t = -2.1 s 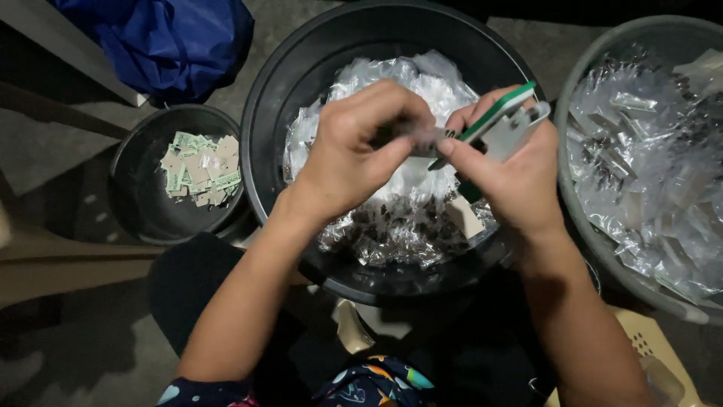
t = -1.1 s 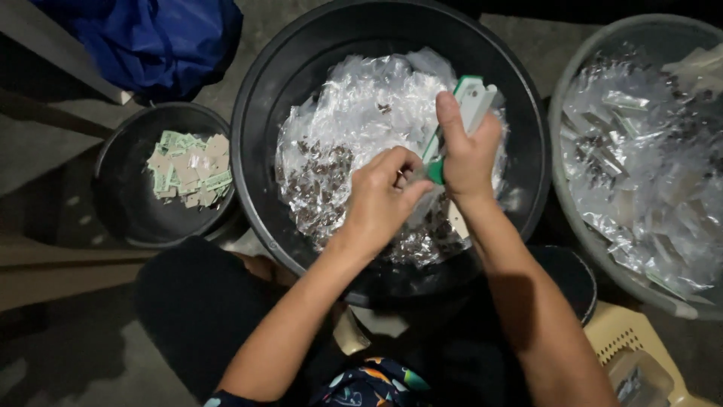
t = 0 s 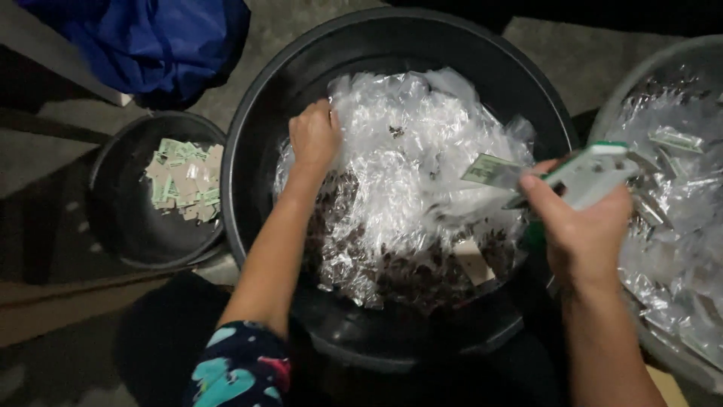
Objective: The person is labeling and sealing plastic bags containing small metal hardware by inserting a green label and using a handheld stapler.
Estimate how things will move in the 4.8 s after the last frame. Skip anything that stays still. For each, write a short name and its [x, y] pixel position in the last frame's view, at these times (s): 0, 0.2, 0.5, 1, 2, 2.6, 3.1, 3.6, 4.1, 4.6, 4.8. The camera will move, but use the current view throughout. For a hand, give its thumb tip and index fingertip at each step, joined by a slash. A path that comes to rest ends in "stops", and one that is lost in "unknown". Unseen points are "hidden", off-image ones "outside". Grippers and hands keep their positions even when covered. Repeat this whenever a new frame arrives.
green and white stapler: [582, 181] [549, 179] [481, 164] [612, 195] [593, 173] [632, 205] [553, 158] [549, 168] [632, 193] [603, 187] [595, 185]
plastic hardware bags with green label: [480, 194] [463, 196] [417, 198] [489, 205] [470, 194] [495, 237] [456, 238] [463, 205] [533, 181] [504, 186] [501, 185]
left hand: [333, 111]/[329, 117] [342, 104]/[337, 114] [378, 116]/[368, 122] [480, 93]/[465, 87] [457, 261]/[427, 210] [517, 246]/[531, 207] [459, 211]/[457, 208] [448, 194]/[454, 173] [349, 101]/[350, 98] [362, 105]/[352, 107] [384, 115]/[362, 110]
right hand: [525, 179]/[554, 167] [502, 178]/[527, 166] [448, 171]/[474, 156] [546, 182]/[591, 170] [524, 164]/[575, 151] [545, 201]/[593, 189] [535, 135]/[525, 152] [507, 176]/[528, 158] [576, 182]/[633, 177] [547, 184]/[572, 176] [538, 181]/[564, 172]

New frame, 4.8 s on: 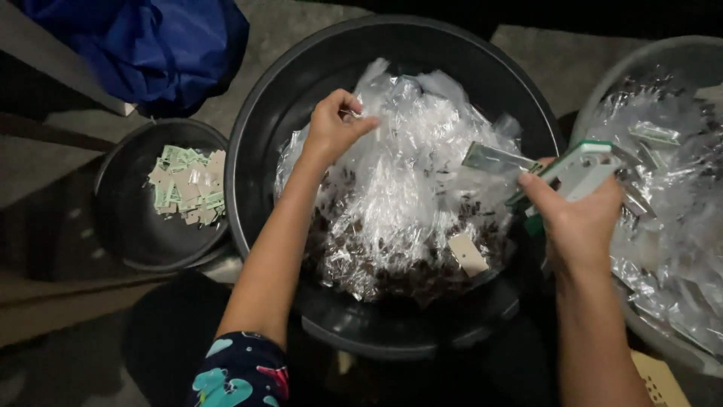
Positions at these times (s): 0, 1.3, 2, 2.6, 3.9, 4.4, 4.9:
green and white stapler: [574, 177] [488, 165] [538, 186] [518, 134] [513, 179] [477, 189] [488, 189]
plastic hardware bags with green label: [488, 181] [429, 196] [443, 223] [443, 217] [440, 184] [429, 197] [428, 197]
left hand: [377, 119]/[356, 116] [429, 132]/[427, 135] [442, 193]/[468, 191] [450, 198]/[447, 187] [453, 211]/[413, 151] [411, 201]/[410, 186] [437, 207]/[418, 147]
right hand: [522, 176]/[545, 167] [443, 170]/[467, 160] [465, 193]/[500, 175] [497, 108]/[496, 143] [459, 187]/[487, 177] [453, 195]/[471, 186] [450, 204]/[472, 183]

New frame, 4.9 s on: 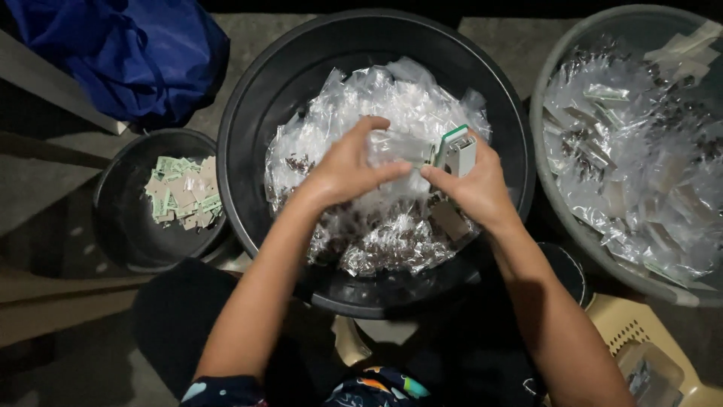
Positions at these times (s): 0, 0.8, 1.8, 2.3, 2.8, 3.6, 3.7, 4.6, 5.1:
green and white stapler: [454, 151] [462, 167] [645, 211] [700, 225] [658, 173] [523, 126] [524, 128] [470, 83] [498, 117]
plastic hardware bags with green label: [401, 164] [409, 148] hidden hidden hidden hidden hidden hidden hidden
green label with cardboard back: [451, 220] [451, 220] [451, 220] [451, 220] [453, 234] [460, 125] [460, 129] [403, 87] [404, 124]
clear plastic bag of hardware: hidden hidden hidden hidden hidden [330, 111] [339, 119] [406, 93] [419, 142]
left hand: [408, 169]/[387, 120] [413, 176]/[380, 94] [370, 230]/[371, 218] [386, 218]/[387, 214] [443, 233]/[447, 219] [328, 83]/[315, 88] [333, 100]/[327, 106] [407, 116]/[377, 112] [433, 126]/[432, 92]

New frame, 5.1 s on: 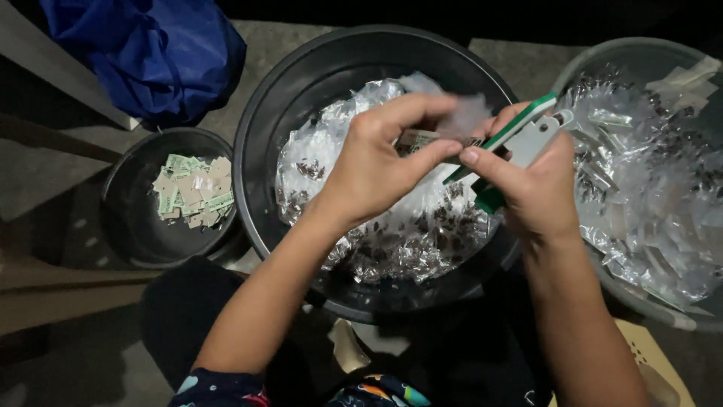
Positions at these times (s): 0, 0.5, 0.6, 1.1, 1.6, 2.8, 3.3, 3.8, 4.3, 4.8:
green and white stapler: [520, 141] [517, 137] [517, 135] [465, 155] [508, 135] [465, 156] [498, 137] [496, 146] [456, 123] [492, 146]
green label with cardboard back: [429, 142] [426, 156] [421, 162] [428, 205] [444, 137] [420, 162] [426, 148] [427, 153] [419, 177] [445, 148]
clear plastic bag of hardware: [443, 161] [438, 192] [437, 195] [435, 227] [443, 171] [416, 188] [415, 180] [418, 183] [425, 207] [433, 177]
left hand: [459, 147]/[461, 115] [432, 164]/[430, 140] [429, 171]/[418, 144] [443, 212]/[436, 203] [446, 147]/[449, 131] [403, 134]/[398, 139] [417, 148]/[413, 131] [420, 167]/[421, 149] [424, 188]/[423, 182] [430, 154]/[432, 140]
right hand: [463, 154]/[493, 134] [513, 120]/[510, 112] [523, 118]/[519, 109] [451, 137]/[458, 160] [470, 137]/[487, 127] [439, 169]/[457, 149] [441, 150]/[470, 132] [439, 155]/[470, 141] [441, 105]/[446, 138] [462, 151]/[478, 138]

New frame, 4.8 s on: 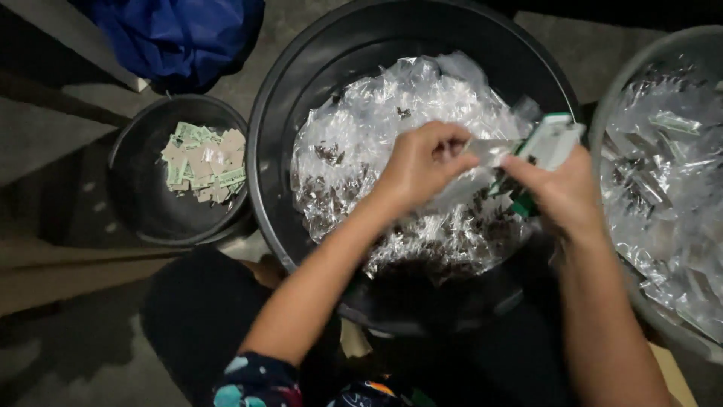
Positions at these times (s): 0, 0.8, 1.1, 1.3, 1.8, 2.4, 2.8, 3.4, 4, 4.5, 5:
green and white stapler: [543, 153] [594, 152] [539, 155] [520, 158] [540, 144] [555, 168] [537, 165] [533, 116] [528, 127] [522, 128] [537, 147]
green label with cardboard back: [488, 150] [517, 137] [469, 145] [448, 148] [464, 128] [480, 182] [445, 166] [452, 174] [457, 180] [454, 181] [466, 165]
clear plastic bag of hardware: [469, 181] [505, 164] [461, 171] [438, 176] [443, 178] [460, 213] [445, 207] [459, 212] [455, 216] [462, 213] [463, 201]
left hand: [470, 156]/[473, 139] [361, 93]/[344, 108] [409, 69]/[368, 97] [424, 72]/[386, 89] [476, 170]/[452, 122] [472, 175]/[504, 174] [466, 180]/[461, 133] [477, 182]/[473, 167] [464, 190]/[455, 175] [472, 184]/[465, 173] [463, 183]/[453, 171]
right hand: [507, 155]/[527, 140] [536, 154]/[563, 139] [491, 160]/[514, 146] [473, 163]/[497, 152] [483, 142]/[510, 131] [483, 174]/[522, 159] [480, 170]/[505, 155] [514, 82]/[513, 117] [514, 96]/[512, 135] [516, 93]/[507, 126] [567, 104]/[509, 129]

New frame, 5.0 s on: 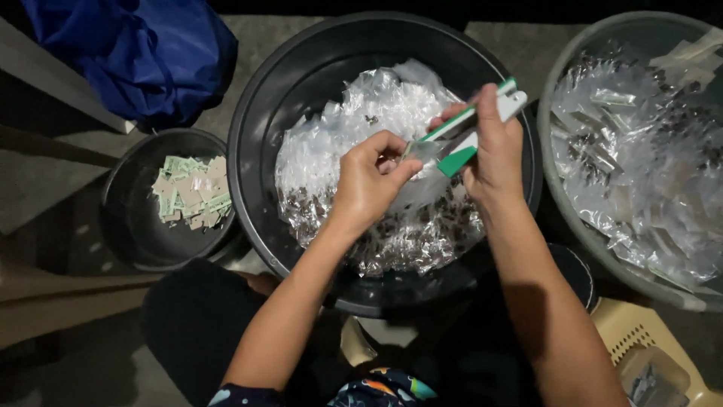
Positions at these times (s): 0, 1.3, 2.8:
green and white stapler: [474, 124] [478, 149] [472, 155]
green label with cardboard back: [420, 150] [422, 129] [428, 171]
clear plastic bag of hardware: [423, 183] [423, 157] [431, 188]
left hand: [420, 167]/[410, 157] [440, 195]/[390, 109] [426, 192]/[440, 153]
right hand: [488, 83]/[450, 113] [437, 158]/[459, 151] [443, 172]/[456, 152]

